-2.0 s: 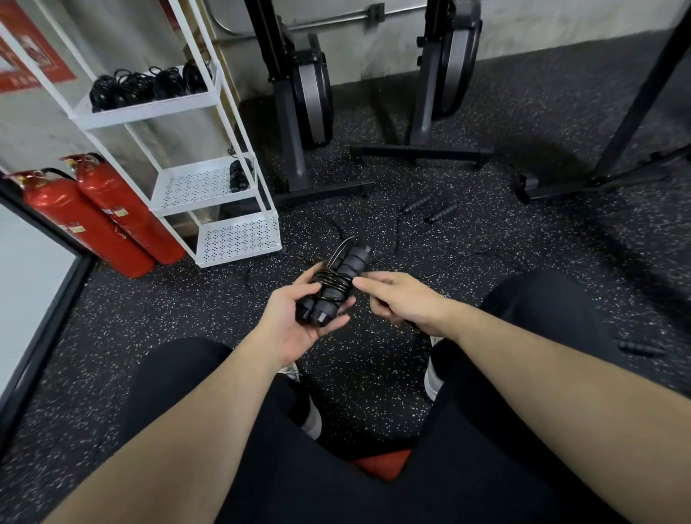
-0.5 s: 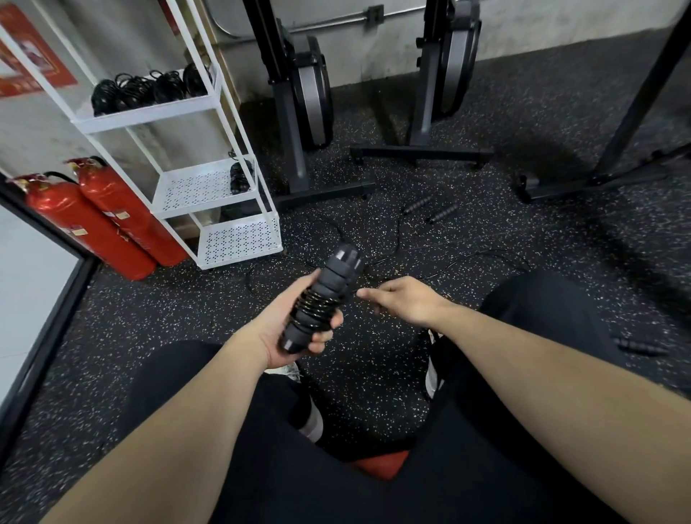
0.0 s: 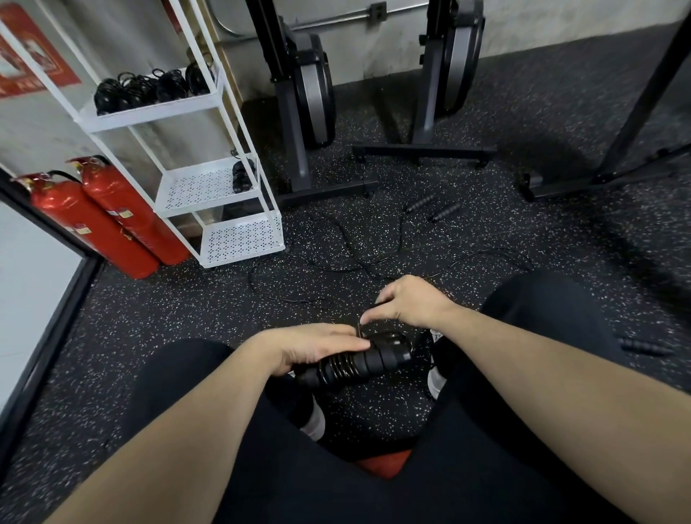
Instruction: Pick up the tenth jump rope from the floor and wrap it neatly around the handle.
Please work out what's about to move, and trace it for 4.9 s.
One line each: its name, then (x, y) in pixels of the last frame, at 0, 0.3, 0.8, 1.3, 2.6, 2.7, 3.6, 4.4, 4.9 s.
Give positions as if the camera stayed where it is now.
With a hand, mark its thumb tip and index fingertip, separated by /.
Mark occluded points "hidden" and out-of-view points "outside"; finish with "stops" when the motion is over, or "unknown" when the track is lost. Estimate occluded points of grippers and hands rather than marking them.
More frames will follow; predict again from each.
black jump rope: (354, 363) (350, 359) (335, 317) (334, 303) (312, 300) (323, 307) (349, 352) (324, 292) (301, 286)
left hand: (374, 344)/(369, 352) (368, 331)/(365, 329) (339, 300)/(338, 311) (328, 275)/(341, 297) (301, 259)/(344, 295) (314, 267)/(352, 311) (368, 323)/(371, 315) (310, 255)/(334, 286) (296, 253)/(320, 277)
right hand: (355, 319)/(376, 318) (349, 310)/(368, 316) (348, 291)/(340, 296) (353, 287)/(366, 309) (360, 285)/(381, 304) (360, 288)/(382, 306) (353, 294)/(366, 296) (356, 284)/(358, 292) (367, 288)/(358, 303)

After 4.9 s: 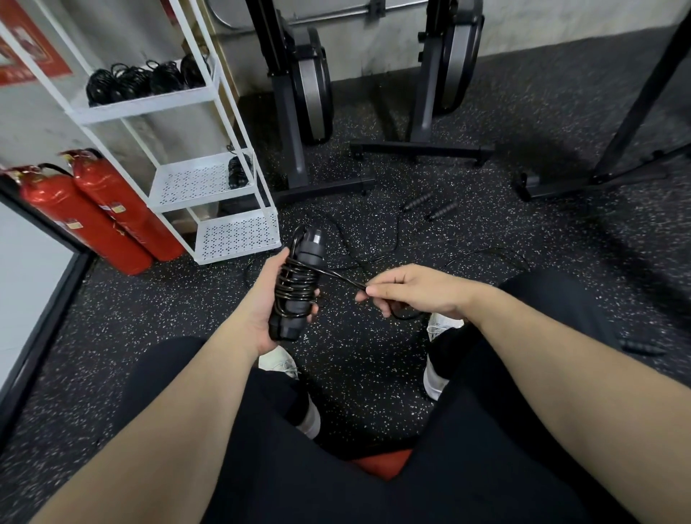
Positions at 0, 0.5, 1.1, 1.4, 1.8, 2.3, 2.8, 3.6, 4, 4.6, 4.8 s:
black jump rope: (298, 284) (315, 301) (344, 356) (343, 361) (347, 345) (344, 319) (338, 324) (333, 315) (332, 293) (342, 293) (350, 290)
left hand: (293, 251)/(318, 275) (307, 257)/(338, 306) (366, 332)/(360, 330) (371, 354)/(365, 315) (366, 349)/(349, 336) (358, 310)/(335, 303) (349, 295)/(347, 295) (345, 272)/(346, 292) (330, 265)/(324, 264) (340, 266)/(328, 254) (358, 275)/(341, 259)
right hand: (366, 286)/(356, 302) (361, 293)/(403, 298) (379, 311)/(400, 302) (366, 320)/(378, 308) (366, 319)/(362, 306) (353, 283)/(360, 308) (351, 293)/(354, 303) (352, 295)/(356, 301) (362, 264)/(372, 264) (362, 254)/(361, 254) (369, 252)/(373, 258)

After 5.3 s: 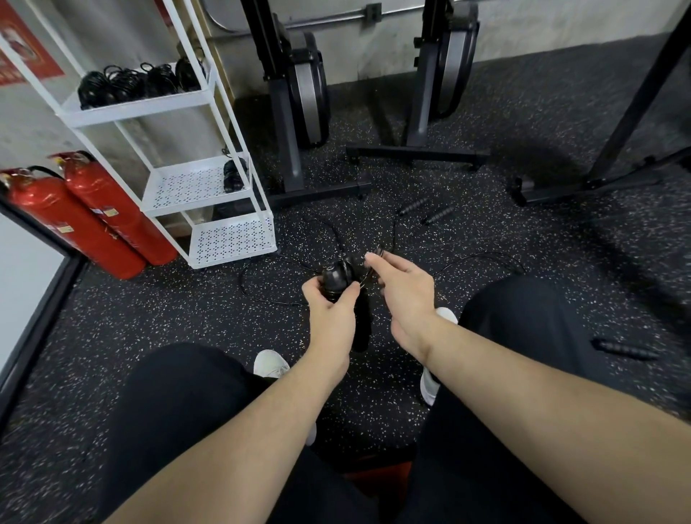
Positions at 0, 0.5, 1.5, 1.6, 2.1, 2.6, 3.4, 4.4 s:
black jump rope: (345, 290) (343, 286) (346, 311) (348, 314) (345, 316) (345, 316) (346, 315) (351, 305)
left hand: (354, 282)/(333, 272) (344, 281)/(329, 249) (334, 277)/(342, 261) (340, 278)/(345, 265) (332, 278)/(344, 271) (333, 275)/(344, 267) (330, 269)/(338, 265) (379, 308)/(356, 294)
right hand: (367, 256)/(374, 254) (359, 261)/(362, 247) (350, 277)/(346, 264) (351, 278)/(347, 266) (352, 282)/(340, 265) (351, 279)/(354, 231) (346, 278)/(336, 254) (366, 287)/(361, 284)

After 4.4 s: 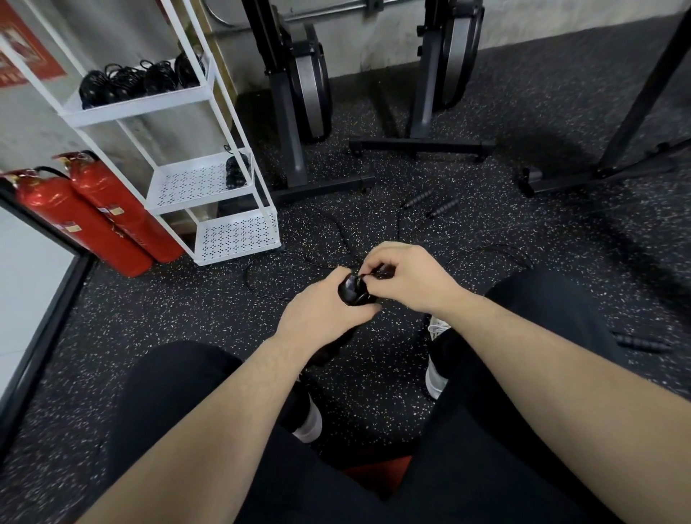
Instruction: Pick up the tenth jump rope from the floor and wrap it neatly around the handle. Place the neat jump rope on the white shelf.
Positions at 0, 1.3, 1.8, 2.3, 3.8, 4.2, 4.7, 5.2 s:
black jump rope: (350, 300) (284, 222) (235, 183) (196, 176) (216, 173) stops
black jump rope: (640, 342) (640, 342) (640, 342) (640, 342) (640, 342) (640, 342) (428, 260) (376, 239)
left hand: (379, 303)/(357, 289) (293, 193)/(285, 198) (241, 204)/(230, 191) (198, 188)/(186, 184) (353, 250)/(357, 247) (379, 269)/(382, 266) (382, 287)/(385, 287) (383, 280)/(383, 280)
right hand: (366, 281)/(361, 279) (284, 224)/(294, 212) (230, 189)/(247, 175) (227, 192)/(217, 181) (388, 255)/(384, 255) (414, 273)/(411, 268) (413, 283)/(409, 273) (377, 254)/(380, 258)

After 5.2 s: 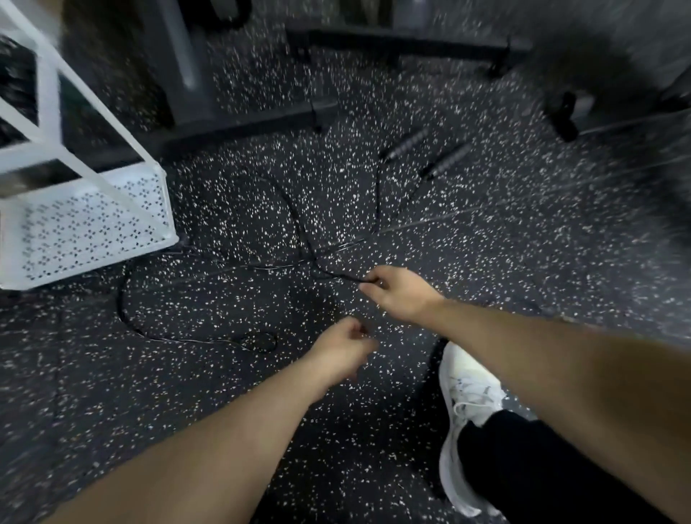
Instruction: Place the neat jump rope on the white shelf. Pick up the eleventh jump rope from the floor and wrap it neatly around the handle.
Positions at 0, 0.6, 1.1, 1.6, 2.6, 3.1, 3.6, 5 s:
left hand: (375, 340)/(373, 334) (462, 467)/(527, 498) unknown
right hand: (361, 283)/(365, 286) (314, 280)/(296, 332) unknown

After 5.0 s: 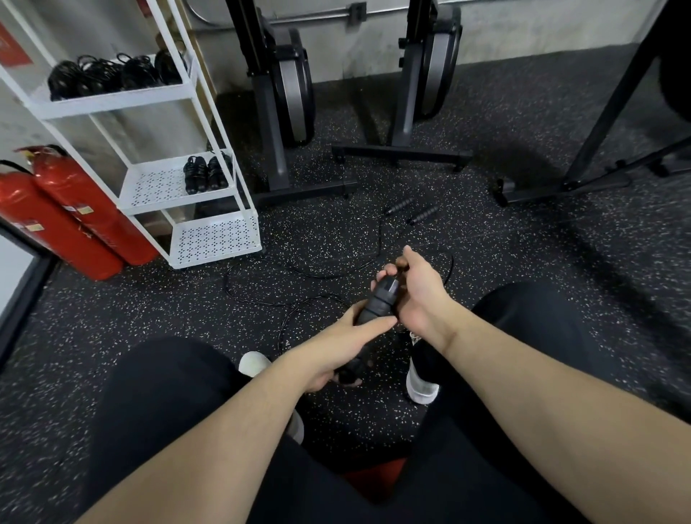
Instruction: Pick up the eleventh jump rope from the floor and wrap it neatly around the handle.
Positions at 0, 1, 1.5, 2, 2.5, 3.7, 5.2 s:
black jump rope: (370, 321) (346, 296) (309, 267) (283, 270) (289, 271) (365, 321) (332, 303)
left hand: (395, 317)/(380, 302) (336, 288)/(347, 293) (303, 264)/(311, 265) (314, 275)/(307, 269) (311, 278)/(317, 279) (355, 363)/(363, 351) (343, 322)/(344, 315)
right hand: (402, 252)/(399, 265) (385, 249)/(388, 267) (376, 260)/(363, 266) (327, 304)/(309, 286) (347, 299)/(349, 315) (397, 310)/(396, 316) (331, 305)/(334, 288)

